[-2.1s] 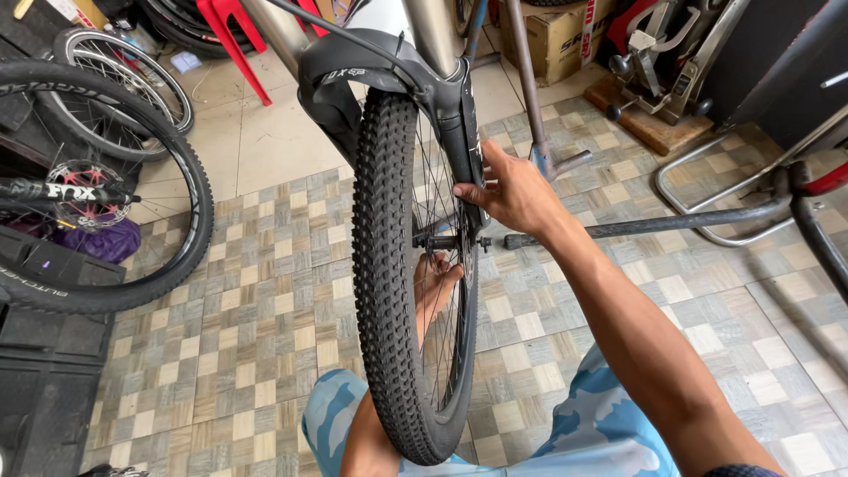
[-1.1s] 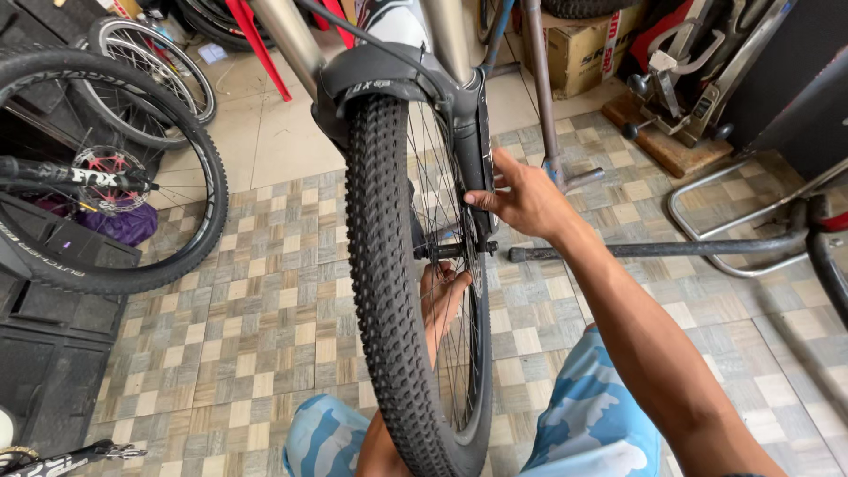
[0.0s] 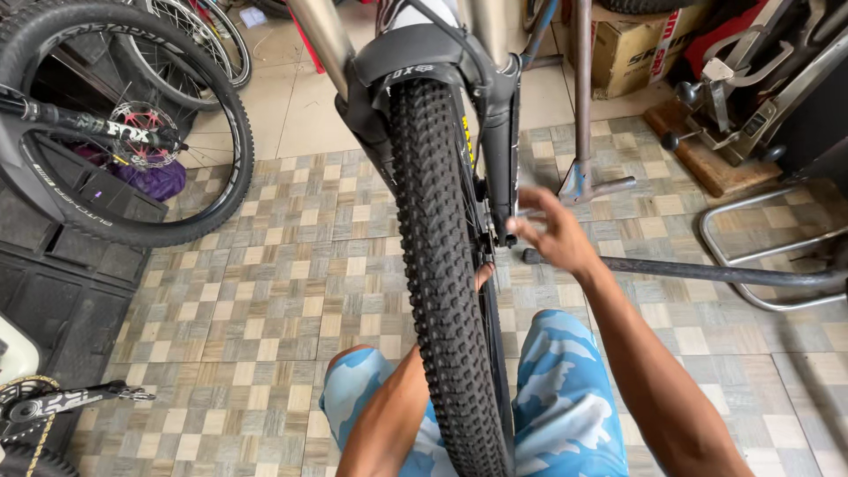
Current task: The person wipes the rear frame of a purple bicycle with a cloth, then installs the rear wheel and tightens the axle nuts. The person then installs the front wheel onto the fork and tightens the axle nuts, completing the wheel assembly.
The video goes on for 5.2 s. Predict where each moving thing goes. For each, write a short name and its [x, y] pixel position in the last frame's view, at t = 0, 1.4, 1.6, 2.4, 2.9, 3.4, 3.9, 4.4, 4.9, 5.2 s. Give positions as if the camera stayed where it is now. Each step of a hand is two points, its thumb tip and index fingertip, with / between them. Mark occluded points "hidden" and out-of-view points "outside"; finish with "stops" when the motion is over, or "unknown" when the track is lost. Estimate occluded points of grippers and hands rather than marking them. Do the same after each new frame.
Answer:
front wheel with black knobby tire: [448, 265] [462, 264] [465, 266] [500, 261] [502, 256] [506, 252] [479, 177] [446, 146] [472, 212] [472, 231]
left hand: [477, 266]/[467, 272] [461, 253]/[478, 250] [463, 250]/[479, 248] [443, 244]/[464, 241] [446, 245]/[465, 244] [450, 237]/[467, 236] [454, 159]/[471, 161] [452, 135]/[467, 136] [442, 195]/[451, 198] [437, 210]/[449, 209]
right hand: [509, 224]/[514, 196] [521, 252]/[518, 255] [523, 256]/[522, 260] [533, 263]/[532, 263] [535, 257]/[532, 263] [538, 249]/[535, 258] [534, 158]/[530, 180] [517, 136]/[520, 160] [517, 203]/[507, 217] [513, 214]/[506, 229]

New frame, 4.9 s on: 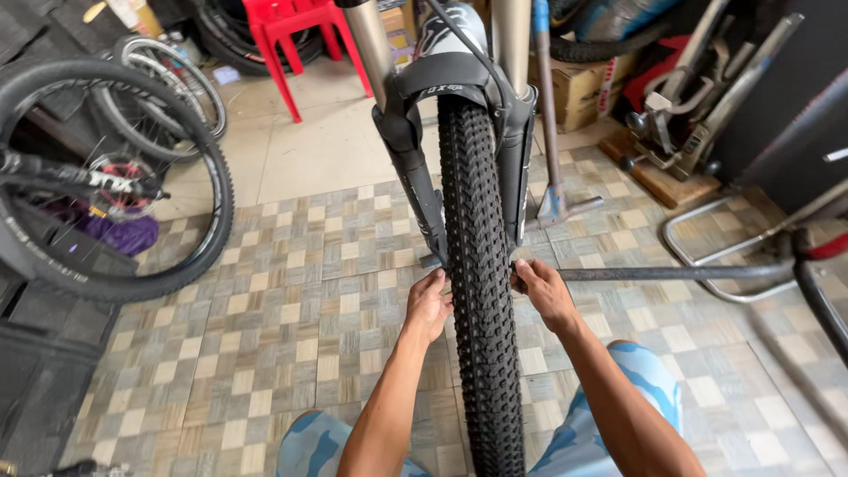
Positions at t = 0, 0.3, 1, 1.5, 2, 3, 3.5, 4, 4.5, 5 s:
front wheel with black knobby tire: [477, 278] [483, 298] [501, 307] [506, 312] [488, 305] [436, 301] [407, 300] [404, 293] [406, 290] [425, 291]
black quick-release axle skewer: hidden hidden hidden hidden hidden hidden [474, 275] [476, 267] [479, 268] [490, 267]
left hand: [442, 270]/[451, 270] [442, 286]/[453, 282] [445, 294]/[458, 289] [448, 295]/[462, 292] [446, 295]/[458, 294] [413, 296]/[450, 281] [393, 297]/[421, 281] [391, 302]/[417, 286] [403, 292]/[423, 280] [405, 295]/[421, 286]
right hand: [520, 259]/[513, 275] [519, 271]/[514, 287] [530, 288]/[520, 289] [540, 299]/[534, 286] [447, 419]/[463, 327] [400, 380]/[424, 258] [481, 280]/[481, 251] [481, 268]/[474, 265] [481, 268]/[475, 268] [495, 263]/[487, 265]

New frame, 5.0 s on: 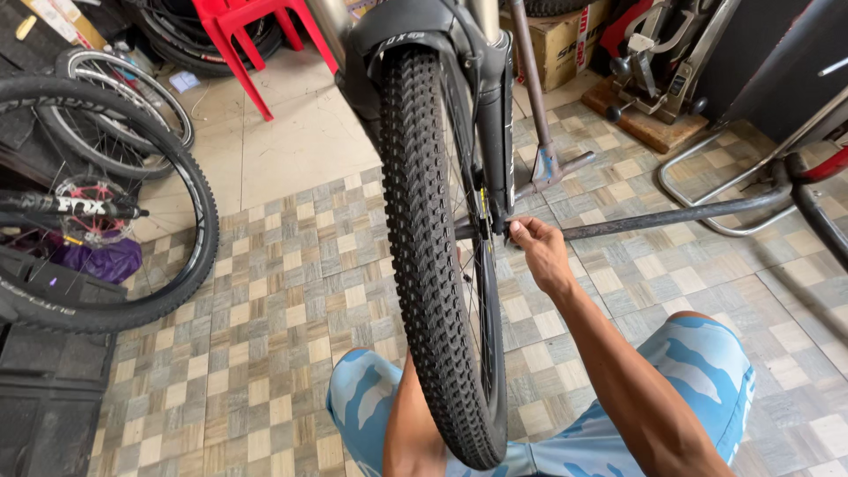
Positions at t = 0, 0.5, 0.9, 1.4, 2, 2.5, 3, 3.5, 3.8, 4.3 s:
front wheel with black knobby tire: [440, 252] [534, 246] [579, 239] [512, 250] [424, 257] [433, 265] [444, 260] [456, 253] [502, 248] [521, 256]
black quick-release axle skewer: [507, 228] hidden hidden hidden [516, 230] [513, 234] [520, 241] [517, 239] hidden hidden
left hand: [419, 257]/[435, 247] [445, 248]/[457, 245] [468, 257]/[469, 248] [442, 255]/[445, 257] [423, 246]/[431, 247] [427, 254]/[428, 255] [431, 257]/[434, 252] [429, 255]/[432, 248] [438, 247]/[441, 250] [432, 260]/[435, 258]
right hand: [513, 224]/[505, 225] [544, 227]/[539, 233] [561, 224]/[549, 228] [551, 230]/[534, 236] [521, 225]/[512, 230] [518, 229]/[510, 235] [522, 229]/[514, 235] [522, 229]/[515, 237] [533, 232]/[524, 233] [534, 251]/[524, 248]

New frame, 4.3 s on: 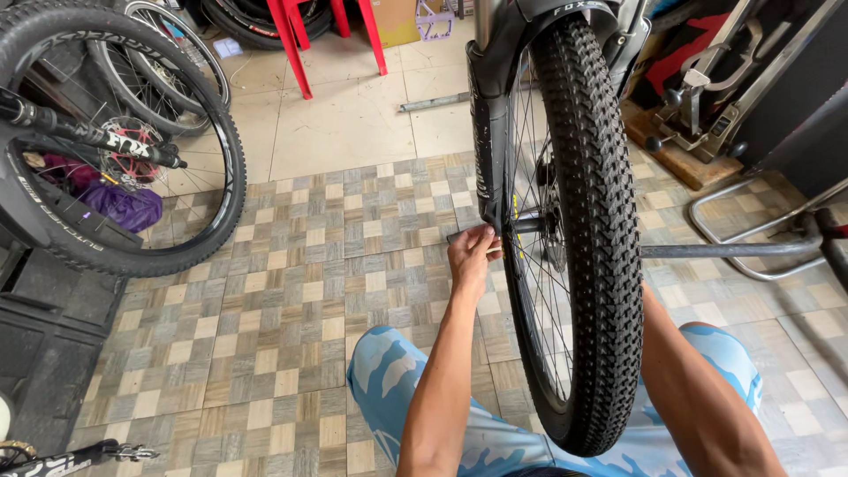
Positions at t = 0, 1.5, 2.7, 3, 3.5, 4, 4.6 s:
front wheel with black knobby tire: [574, 232] [545, 243] [532, 244] [523, 241] [514, 240] [527, 245] [526, 243]
left hand: [491, 227]/[492, 227] [481, 235]/[485, 238] [476, 227]/[482, 238] [477, 231]/[476, 238] [472, 226]/[476, 237] [478, 237]/[478, 237] [475, 236]/[475, 232]
right hand: [582, 230]/[572, 228] [557, 221]/[552, 212] [561, 218]/[558, 220] stops

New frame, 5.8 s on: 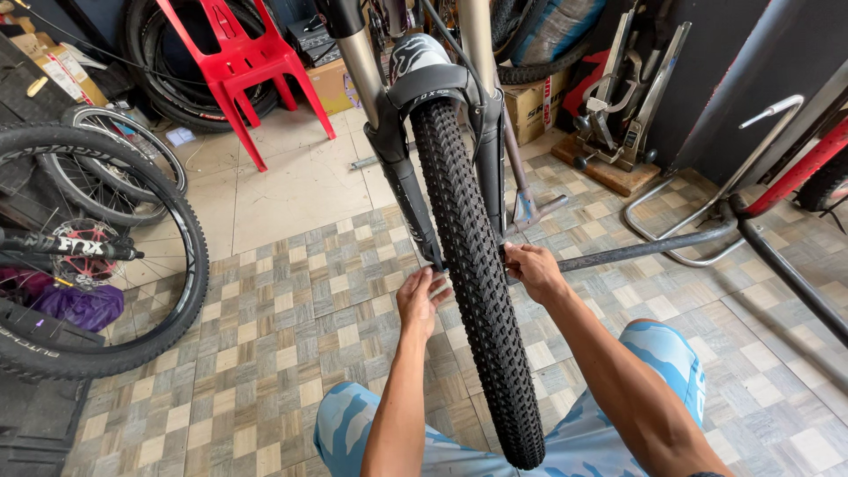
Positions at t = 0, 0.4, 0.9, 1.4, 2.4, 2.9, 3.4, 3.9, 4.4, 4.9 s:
front wheel with black knobby tire: [473, 276] [474, 279] [475, 277] [470, 275] [465, 277] [457, 281] [456, 273] stops
left hand: [432, 273]/[434, 273] [429, 272]/[432, 272] [432, 271]/[434, 269] [429, 269]/[433, 274] [430, 266]/[430, 269] [427, 255]/[417, 233] [467, 148]/[409, 64] [444, 107]/[426, 50] [437, 105]/[423, 44] [434, 108]/[422, 55]
right hand: [508, 243]/[507, 255] [507, 245]/[506, 256] [506, 243]/[505, 254] [506, 244]/[503, 254] [504, 244]/[502, 253] [502, 245]/[500, 256] [502, 244]/[498, 254] [508, 250]/[496, 260] [507, 269]/[503, 277] [511, 255]/[517, 276]

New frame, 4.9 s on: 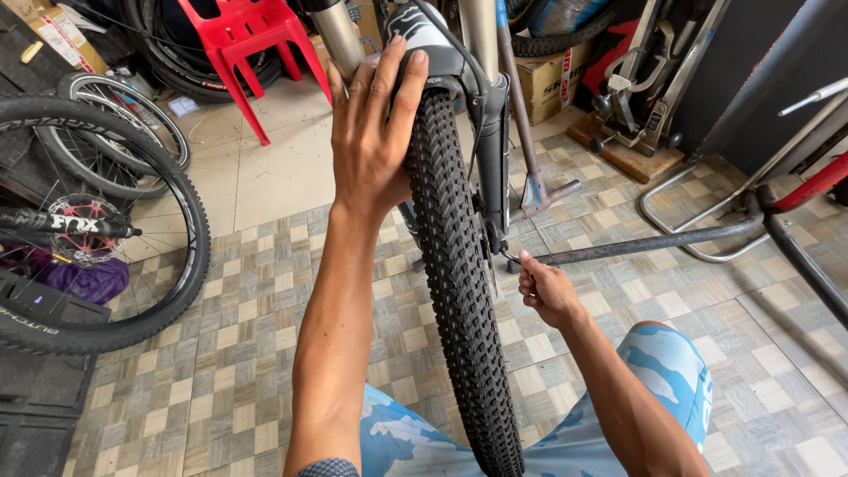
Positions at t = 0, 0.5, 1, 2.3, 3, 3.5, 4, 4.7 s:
front wheel with black knobby tire: [457, 276] [454, 272] [469, 274] [481, 282] [453, 278] [447, 275] [445, 285] [441, 281]
left hand: [437, 106]/[419, 52] [430, 109]/[407, 48] [398, 95]/[409, 47] [431, 271]/[433, 270] [422, 275]/[420, 268] [417, 275]/[416, 264] [423, 275]/[423, 264] [432, 274]/[437, 263]
right hand: [523, 255]/[528, 276] [514, 251]/[526, 267] [510, 243]/[516, 257] [521, 257]/[512, 269] [516, 255]/[514, 269] [517, 255]/[513, 270] [516, 249]/[513, 272] [511, 247]/[510, 269]

